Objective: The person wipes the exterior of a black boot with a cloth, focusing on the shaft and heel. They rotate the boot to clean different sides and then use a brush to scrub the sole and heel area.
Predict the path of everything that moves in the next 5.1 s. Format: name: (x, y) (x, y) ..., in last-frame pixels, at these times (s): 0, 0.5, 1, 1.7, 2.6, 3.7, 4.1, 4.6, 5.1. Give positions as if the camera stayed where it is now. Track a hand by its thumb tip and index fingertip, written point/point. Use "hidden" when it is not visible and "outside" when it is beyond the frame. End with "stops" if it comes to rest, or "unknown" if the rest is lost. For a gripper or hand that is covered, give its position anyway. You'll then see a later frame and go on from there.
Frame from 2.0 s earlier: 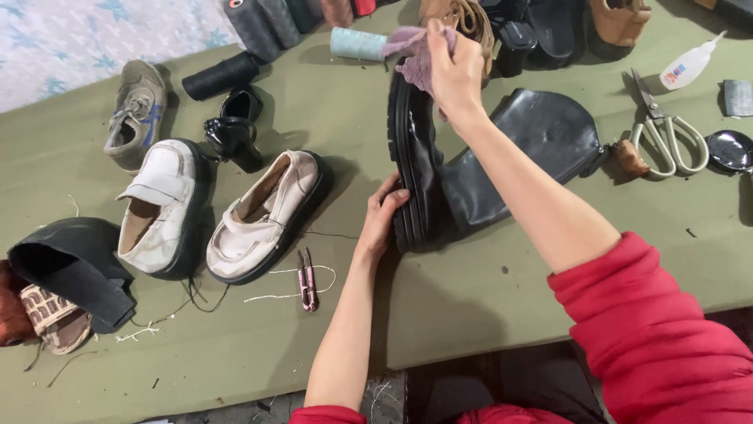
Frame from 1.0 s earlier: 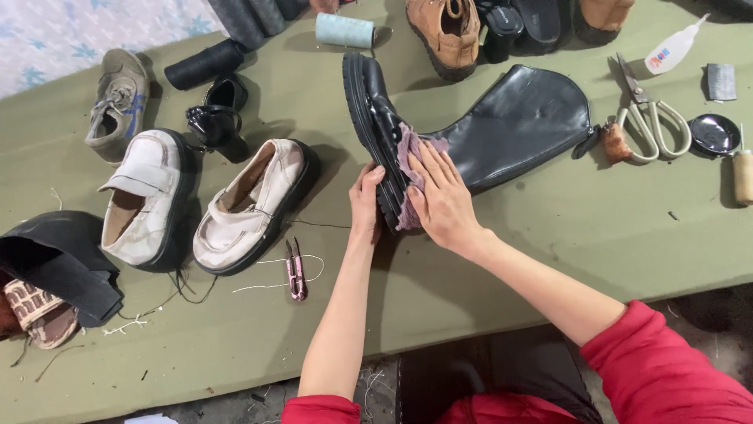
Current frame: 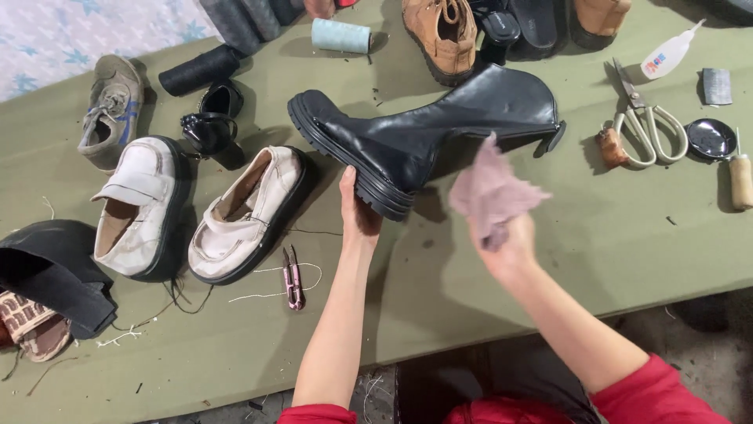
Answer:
tall black leather boot: (424, 135) (432, 133) (432, 143) (421, 150) (485, 143) (428, 160) (426, 158) (446, 148) (423, 152)
pink cloth: (492, 191) (435, 173) (474, 155) (533, 135) (407, 166) (487, 135) (537, 118) (415, 157) (516, 93)
left hand: (349, 156)/(369, 152) (382, 178)/(363, 163) (377, 183)/(357, 158) (336, 183)/(330, 166) (344, 169)/(337, 165) (346, 166)/(336, 164) (343, 168)/(335, 165) (349, 170)/(338, 165) (344, 162)/(334, 167)
right hand: (482, 190)/(474, 194) (429, 148)/(437, 164) (483, 119)/(485, 142) (547, 113)/(549, 129) (424, 165)/(415, 106) (449, 158)/(457, 123) (510, 122)/(517, 90) (390, 178)/(388, 147) (496, 113)/(510, 89)

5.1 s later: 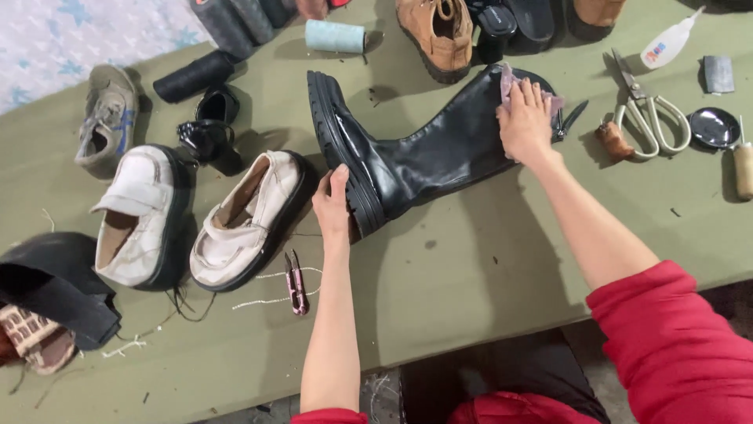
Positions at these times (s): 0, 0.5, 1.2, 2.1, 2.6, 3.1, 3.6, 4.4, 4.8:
tall black leather boot: (426, 153) (432, 151) (426, 156) (436, 173) (411, 123) (417, 138) (381, 155) (423, 133) (423, 133)
pink cloth: (518, 90) (395, 147) (516, 106) (530, 147) (590, 88) (501, 122) (409, 157) (374, 133) (379, 131)
left hand: (346, 166)/(336, 172) (356, 166)/(333, 173) (340, 171)/(341, 170) (354, 202)/(346, 173) (343, 179)/(303, 139) (330, 185)/(341, 174) (340, 159)/(316, 133) (362, 164)/(337, 133) (363, 164)/(337, 135)
right hand: (498, 110)/(511, 86) (377, 166)/(366, 138) (502, 103)/(503, 77) (514, 117)/(473, 81) (549, 32)/(542, 16) (534, 127)/(515, 118) (391, 99)/(392, 86) (388, 161)/(377, 134) (385, 169)/(366, 142)

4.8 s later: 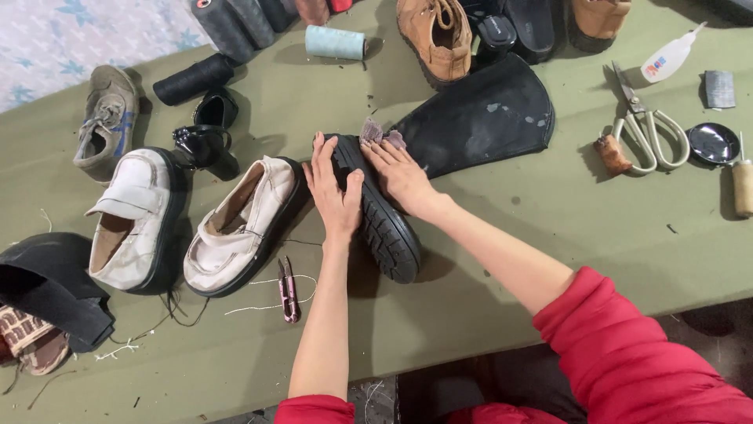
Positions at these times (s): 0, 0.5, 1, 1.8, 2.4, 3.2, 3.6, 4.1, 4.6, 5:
tall black leather boot: (421, 141) (418, 147) (419, 149) (423, 152) (410, 157) (421, 145) (411, 147) (412, 147) (426, 144) (410, 152)
pink cloth: (379, 137) (482, 89) (457, 97) (459, 113) (426, 141) (382, 144) (381, 152) (345, 123) (381, 141) (487, 99)
right hand: (384, 175)/(366, 148) (473, 129)/(465, 101) (468, 126)/(450, 104) (456, 139)/(451, 121) (434, 174)/(425, 150) (385, 177)/(375, 157) (392, 172)/(377, 152) (352, 140)/(345, 128) (385, 173)/(380, 151) (484, 137)/(482, 108)

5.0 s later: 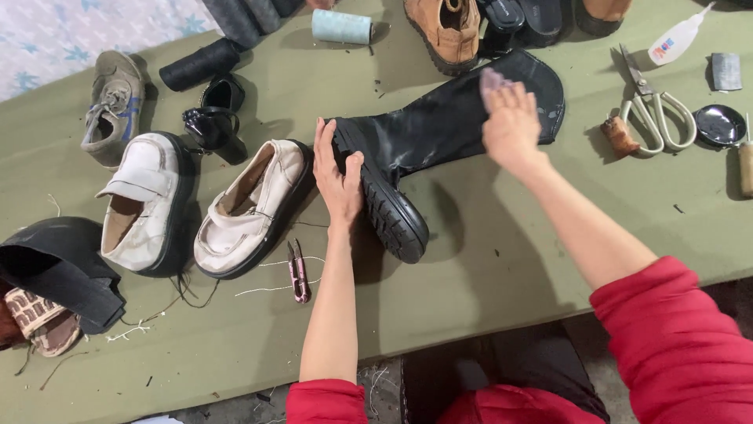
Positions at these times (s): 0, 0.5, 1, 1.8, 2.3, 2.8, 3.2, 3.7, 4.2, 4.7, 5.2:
tall black leather boot: (418, 135) (405, 142) (426, 131) (431, 131) (437, 116) (420, 135) (420, 132) (421, 132) (420, 132) (428, 127) (420, 133)
pink cloth: (493, 85) (423, 110) (525, 65) (506, 67) (404, 126) (352, 115) (352, 111) (351, 125) (376, 140) (386, 125) (476, 106)
right hand: (489, 123)/(487, 94) (424, 145)/(419, 113) (502, 93)/(513, 70) (488, 103)/(490, 81) (410, 161)/(394, 130) (361, 135)/(352, 109) (363, 133)/(347, 110) (368, 154)/(351, 130) (389, 161)/(373, 140) (396, 156)/(386, 129) (482, 130)/(488, 90)

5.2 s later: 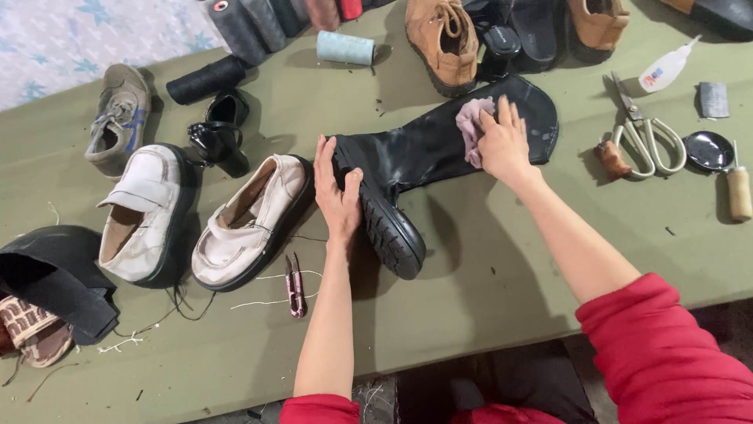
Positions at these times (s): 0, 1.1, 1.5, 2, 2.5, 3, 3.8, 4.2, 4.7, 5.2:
tall black leather boot: (418, 151) (428, 147) (428, 147) (410, 159) (428, 147) (415, 151) (420, 147) (435, 144) (420, 159) (411, 156)
pink cloth: (473, 125) (526, 88) (509, 116) (437, 114) (516, 89) (434, 152) (375, 145) (404, 147) (372, 209) (342, 171)
left hand: (358, 168)/(334, 138) (360, 167)/(336, 138) (359, 169)/(337, 139) (362, 166)/(338, 137) (356, 169)/(334, 139) (355, 169)/(333, 140) (357, 169)/(332, 138) (359, 167)/(333, 138) (341, 167)/(331, 142) (325, 172)/(317, 147)
right hand: (479, 148)/(485, 109) (507, 118)/(512, 92) (495, 149)/(491, 124) (418, 143)/(425, 118) (492, 116)/(498, 95) (431, 179)/(423, 162) (382, 159)/(365, 134) (409, 177)/(391, 160) (386, 232)/(379, 199) (344, 173)/(335, 150)

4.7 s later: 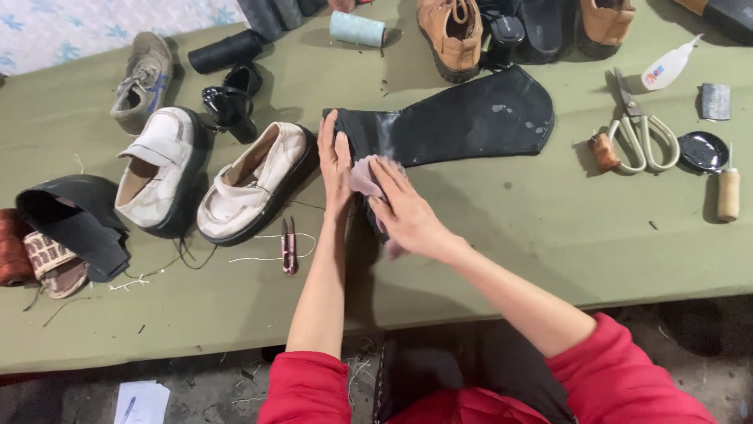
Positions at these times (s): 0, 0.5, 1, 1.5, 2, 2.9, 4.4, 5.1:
tall black leather boot: (418, 134) (409, 132) (406, 127) (427, 124) (421, 134) (423, 134) (414, 133) (391, 142)
pink cloth: (368, 179) (342, 143) (343, 103) (391, 122) (517, 174) (549, 189) stops
small brown brush: (604, 152) (604, 152) (604, 152) (604, 152) (604, 152) (604, 152) (725, 121) (392, 122)
left hand: (342, 135)/(335, 112) (328, 140)/(322, 117) (332, 141)/(324, 117) (362, 145)/(323, 120) (350, 146)/(316, 128) (332, 148)/(327, 136) (357, 144)/(332, 127) (369, 142)/(329, 124)
right hand: (377, 199)/(374, 168) (345, 144)/(340, 122) (342, 100)/(350, 102) (394, 145)/(384, 133) (500, 176)/(505, 152) (640, 140)/(640, 142) (733, 131)/(716, 122) (397, 125)/(397, 123)

